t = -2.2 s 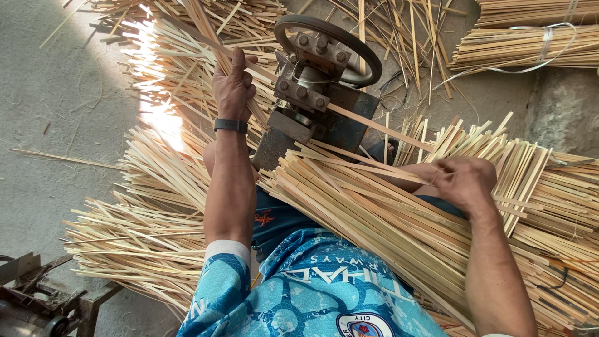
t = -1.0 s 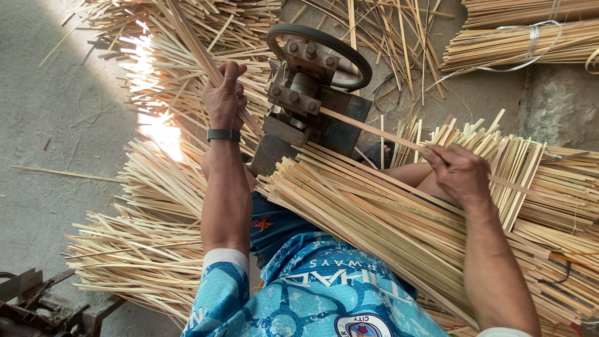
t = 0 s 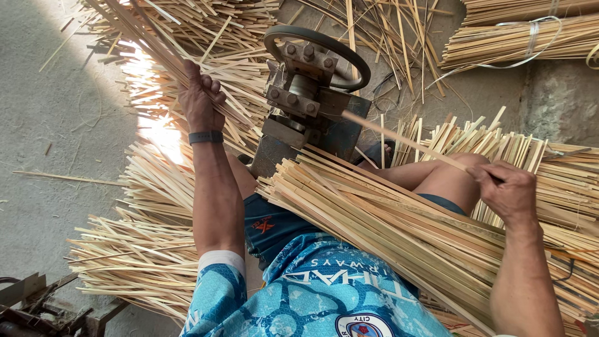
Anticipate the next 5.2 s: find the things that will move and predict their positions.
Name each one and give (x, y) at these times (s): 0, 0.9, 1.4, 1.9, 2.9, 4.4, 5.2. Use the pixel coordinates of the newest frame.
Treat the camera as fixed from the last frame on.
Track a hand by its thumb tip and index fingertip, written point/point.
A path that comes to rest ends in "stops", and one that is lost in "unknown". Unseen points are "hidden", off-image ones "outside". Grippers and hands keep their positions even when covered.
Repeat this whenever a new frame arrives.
bunch of bamboo strips: (161, 51) (186, 44) (180, 50) (193, 37) (195, 47) (185, 51) (204, 54)
thin bamboo strip: hidden (166, 49) (376, 118) hidden hidden hidden hidden
left hand: (186, 65)/(194, 69) (209, 62)/(218, 65) (218, 71)/(220, 73) (223, 64)/(228, 69) (234, 73)/(230, 72) (209, 65)/(213, 67) (234, 71)/(235, 71)
right hand: (468, 169)/(472, 170) (453, 173)/(451, 171) (407, 168)/(409, 157) (414, 201)/(414, 195) (407, 177)/(406, 171) (417, 201)/(415, 192) (401, 180)/(404, 176)

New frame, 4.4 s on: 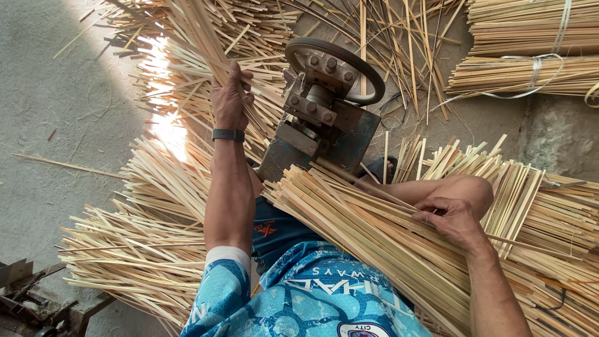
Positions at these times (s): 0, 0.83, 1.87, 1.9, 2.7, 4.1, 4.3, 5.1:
bunch of bamboo strips: (210, 49) (228, 53) (251, 30) (256, 20) (276, 19) (250, 68) (252, 66) (231, 67)
thin bamboo strip: hidden hidden hidden hidden hidden (438, 154) (450, 210) hidden
left hand: (232, 64)/(234, 67) (255, 73)/(255, 73) (280, 58)/(284, 41) (286, 43)/(293, 36) (315, 47)/(305, 44) (277, 68)/(270, 67) (273, 67)/(271, 67) (259, 71)/(253, 69)
right hand: (418, 216)/(416, 207) (404, 194)/(407, 190) (392, 196)/(394, 189) (391, 198)/(393, 192) (421, 152)/(430, 147) (418, 182)/(422, 173) (427, 202)/(426, 198) (425, 171)/(430, 164)

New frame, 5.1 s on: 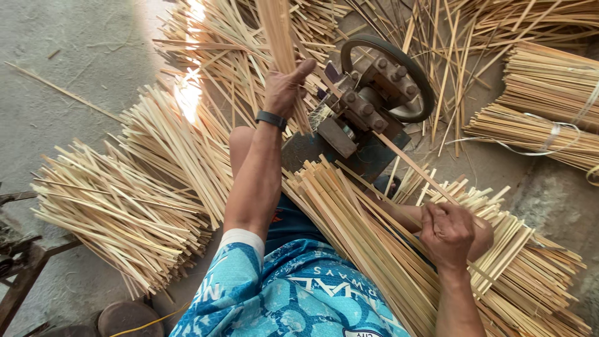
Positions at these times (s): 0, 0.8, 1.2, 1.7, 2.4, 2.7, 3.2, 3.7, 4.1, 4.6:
bunch of bamboo strips: (281, 45) (258, 35) (288, 45) (266, 40) (287, 45) (296, 47) (260, 31) (291, 43) (275, 33) (273, 47)
thin bamboo strip: hidden hidden (324, 82) (455, 220) hidden hidden hidden hidden hidden hidden
thin bamboo strip: hidden hidden hidden hidden (434, 191) (418, 257) hidden hidden hidden hidden
thin bamboo strip: hidden hidden hidden hidden hidden (334, 92) (447, 208) hidden hidden hidden
thin bamboo strip: hidden hidden hidden hidden hidden hidden hidden (333, 90) (417, 241) hidden
left hand: (308, 60)/(299, 56) (284, 46)/(281, 56) (316, 63)/(304, 57) (290, 49)/(286, 44) (313, 72)/(302, 60) (317, 64)/(312, 63) (282, 44)/(276, 39) (316, 59)/(307, 53) (296, 42)/(291, 38) (301, 76)/(292, 66)
right hand: (424, 207)/(430, 201) (422, 203)/(427, 197) (413, 235)/(413, 231) (465, 236)/(467, 230) (419, 207)/(422, 199) (403, 248)/(403, 241) (440, 210)/(443, 202) (398, 248)/(397, 244) (413, 245)/(411, 240) (431, 200)/(431, 197)

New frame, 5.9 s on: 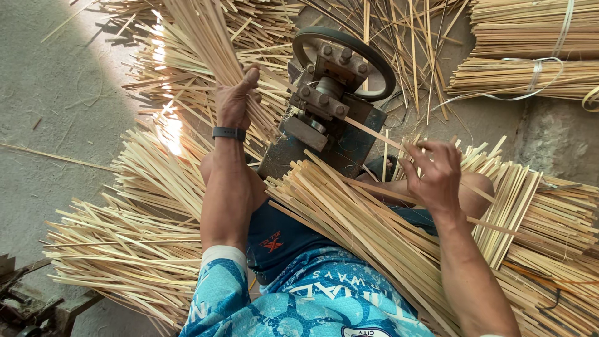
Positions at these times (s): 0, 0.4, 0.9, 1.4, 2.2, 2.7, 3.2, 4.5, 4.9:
bunch of bamboo strips: (217, 51) (228, 53) (212, 53) (224, 53) (204, 57) (226, 50) (225, 51) (215, 44) (206, 46)
thin bamboo strip: (398, 146) (418, 196) hidden hidden hidden hidden hidden hidden hidden
thin bamboo strip: hidden (233, 53) (434, 166) hidden hidden hidden hidden hidden hidden
thin bamboo strip: hidden hidden hidden hidden hidden hidden hidden (201, 37) (376, 139)
left hand: (251, 71)/(241, 66) (262, 67)/(255, 61) (241, 65)/(233, 59) (257, 65)/(257, 60) (232, 67)/(234, 64) (261, 75)/(248, 63) (257, 70)/(254, 61) (247, 60)/(245, 56) (245, 67)/(233, 56)
right hand: (401, 162)/(408, 154) (421, 203)/(421, 201) (408, 169)/(414, 157) (397, 224)/(397, 216) (447, 192)/(446, 189) (417, 161)/(416, 159) (396, 205)/(394, 199) (445, 181)/(445, 178) (397, 178)/(398, 169)

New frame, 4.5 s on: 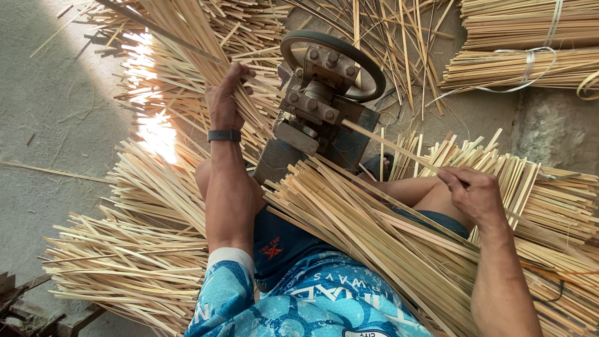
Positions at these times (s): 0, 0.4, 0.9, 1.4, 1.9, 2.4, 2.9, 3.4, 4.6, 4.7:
bunch of bamboo strips: (201, 51) (193, 54) (197, 54) (187, 52) (203, 55) (194, 51) (209, 54) (182, 54) (184, 55) (194, 52)
thin bamboo strip: (187, 45) (369, 137) (428, 193) hidden hidden hidden hidden hidden hidden hidden
thin bamboo strip: hidden hidden (187, 52) (376, 138) (417, 201) hidden hidden hidden hidden hidden
thin bamboo strip: hidden hidden hidden hidden (210, 51) (417, 159) (413, 206) hidden hidden hidden
thin bamboo strip: hidden hidden hidden hidden hidden hidden (204, 51) (440, 170) hidden hidden
left hand: (235, 65)/(233, 61) (233, 72)/(220, 62) (227, 64)/(232, 64) (226, 72)/(215, 67) (236, 67)/(237, 63) (228, 70)/(217, 57) (239, 69)/(242, 66) (221, 71)/(216, 63) (218, 70)/(210, 62) (232, 73)/(213, 62)
right hand: (440, 175)/(440, 173) (392, 175)/(393, 166) (441, 200)/(438, 199) (403, 167)/(407, 158) (424, 206)/(420, 203) (403, 167)/(406, 157) (411, 205)/(413, 203) (422, 160)/(421, 158) (405, 178)/(405, 170) (393, 201)/(395, 190)

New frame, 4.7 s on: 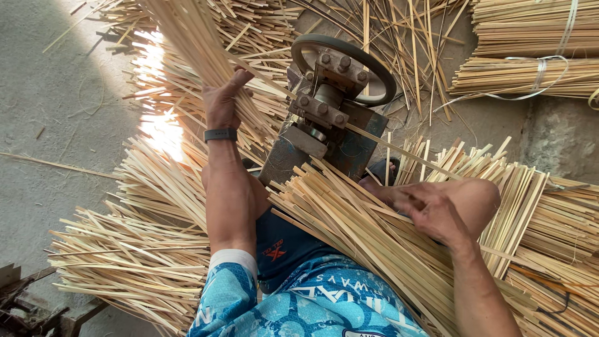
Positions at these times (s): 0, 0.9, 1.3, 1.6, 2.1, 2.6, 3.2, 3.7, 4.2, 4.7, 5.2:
bunch of bamboo strips: (204, 52) (201, 53) (213, 53) (211, 53) (191, 52) (208, 52) (192, 50) (202, 50) (195, 55) (214, 54) (213, 54)
thin bamboo strip: hidden hidden hidden (205, 49) (399, 153) (449, 206) hidden hidden hidden hidden hidden
thin bamboo strip: hidden hidden hidden hidden hidden (207, 48) (373, 139) (418, 187) hidden hidden hidden
thin bamboo strip: hidden hidden hidden hidden hidden hidden hidden (173, 39) (450, 182) hidden hidden
left hand: (241, 75)/(223, 63) (237, 74)/(229, 66) (250, 74)/(247, 66) (247, 72)/(248, 68) (228, 70)/(222, 64) (248, 72)/(244, 66) (229, 69)/(219, 66) (240, 67)/(233, 60) (232, 71)/(228, 68) (254, 76)/(235, 63) (243, 60)/(237, 55)
right hand: (398, 205)/(400, 194) (438, 177)/(441, 169) (418, 213)/(425, 204) (458, 206)/(457, 206) (412, 178)/(420, 164) (443, 211)/(440, 205) (409, 180)/(415, 171) (428, 196)/(429, 186) (473, 198)/(481, 192) (390, 233)/(390, 221) (423, 223)/(419, 220)

